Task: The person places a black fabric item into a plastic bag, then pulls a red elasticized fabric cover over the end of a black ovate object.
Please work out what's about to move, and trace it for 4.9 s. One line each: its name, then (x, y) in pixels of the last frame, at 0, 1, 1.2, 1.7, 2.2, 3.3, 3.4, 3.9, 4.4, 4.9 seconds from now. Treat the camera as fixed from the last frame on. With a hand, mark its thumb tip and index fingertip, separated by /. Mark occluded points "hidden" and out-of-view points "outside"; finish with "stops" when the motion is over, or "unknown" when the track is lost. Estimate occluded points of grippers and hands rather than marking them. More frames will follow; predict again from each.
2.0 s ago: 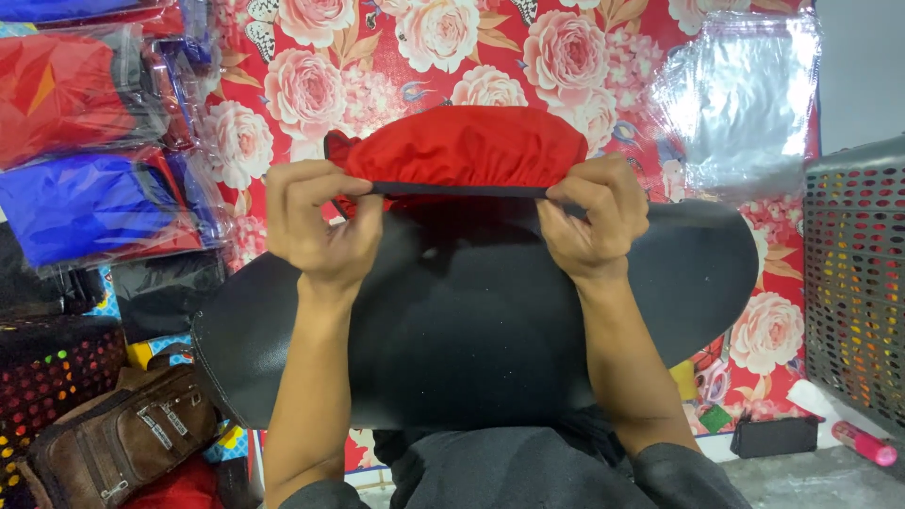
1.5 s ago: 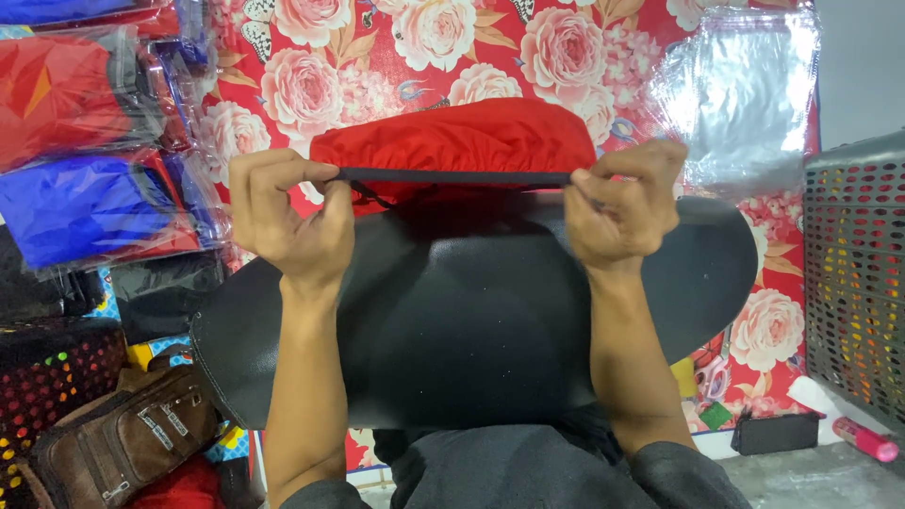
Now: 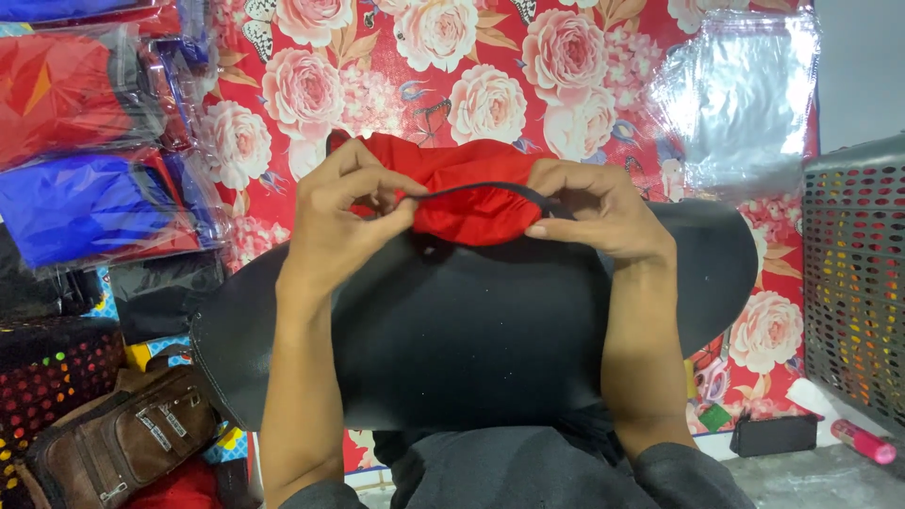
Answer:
red fabric cover with black elastic trim: (460, 184) (450, 168) (447, 166) (465, 154) (477, 151) (469, 177) (469, 172) (484, 165) (462, 166) (485, 165)
left hand: (413, 198)/(418, 186) (453, 194)/(472, 206) (417, 187)/(437, 202) (363, 177)/(371, 191) (367, 170)/(373, 189) (420, 213)/(418, 192) (412, 189)/(418, 179) (422, 196)/(418, 179) (452, 197)/(462, 220) (385, 183)/(390, 204)
right hand: (526, 226)/(526, 214) (526, 191)/(520, 210) (530, 182)/(524, 197) (549, 176)/(551, 182) (585, 160)/(581, 167) (527, 200)/(521, 199) (517, 198)/(516, 185) (586, 186)/(575, 209) (518, 185)/(518, 208) (599, 175)/(584, 190)

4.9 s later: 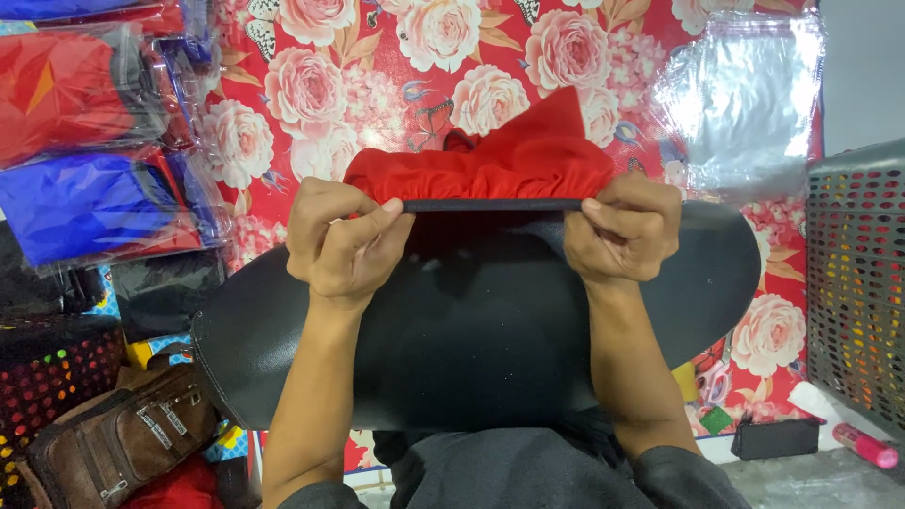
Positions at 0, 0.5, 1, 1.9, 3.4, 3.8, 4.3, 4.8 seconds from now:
red fabric cover with black elastic trim: (488, 164) (481, 163) (488, 182) (473, 164) (483, 147) (493, 143) (492, 181) (488, 171)
left hand: (387, 182)/(392, 203) (332, 181)/(341, 212) (423, 222)/(425, 210) (380, 164)/(401, 164) (371, 169)/(373, 192) (373, 166)/(375, 191) (419, 217)/(430, 222) (445, 199)/(448, 192)
right hand: (603, 175)/(587, 190) (633, 145)/(631, 159) (528, 228)/(522, 225) (534, 169)/(533, 159) (576, 165)/(562, 185) (586, 157)/(580, 176) (516, 218)/(510, 232) (507, 215)/(505, 202)

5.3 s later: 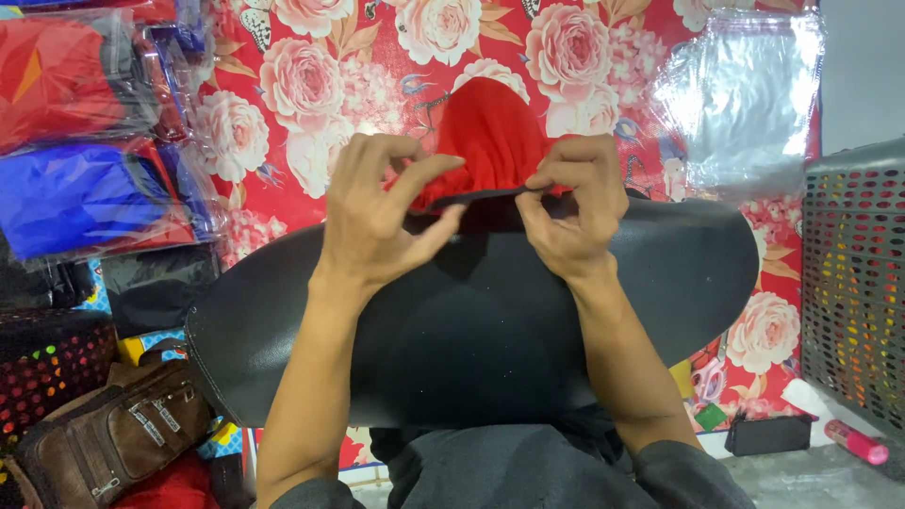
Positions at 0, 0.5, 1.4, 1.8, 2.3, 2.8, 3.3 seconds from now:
red fabric cover with black elastic trim: (486, 147) (490, 138) (458, 141) (456, 151) (466, 141) stops
left hand: (456, 189)/(458, 158) (437, 178)/(455, 183) (391, 162)/(400, 172) (389, 159)/(398, 168) (401, 168)/(412, 175) (421, 181)/(417, 195) (421, 185)/(410, 195)
right hand: (543, 169)/(526, 176) (475, 191)/(489, 196) (472, 196)/(476, 186) (488, 196)/(498, 178) (533, 163)/(529, 154) (568, 160)/(565, 143) (564, 156)/(561, 149)

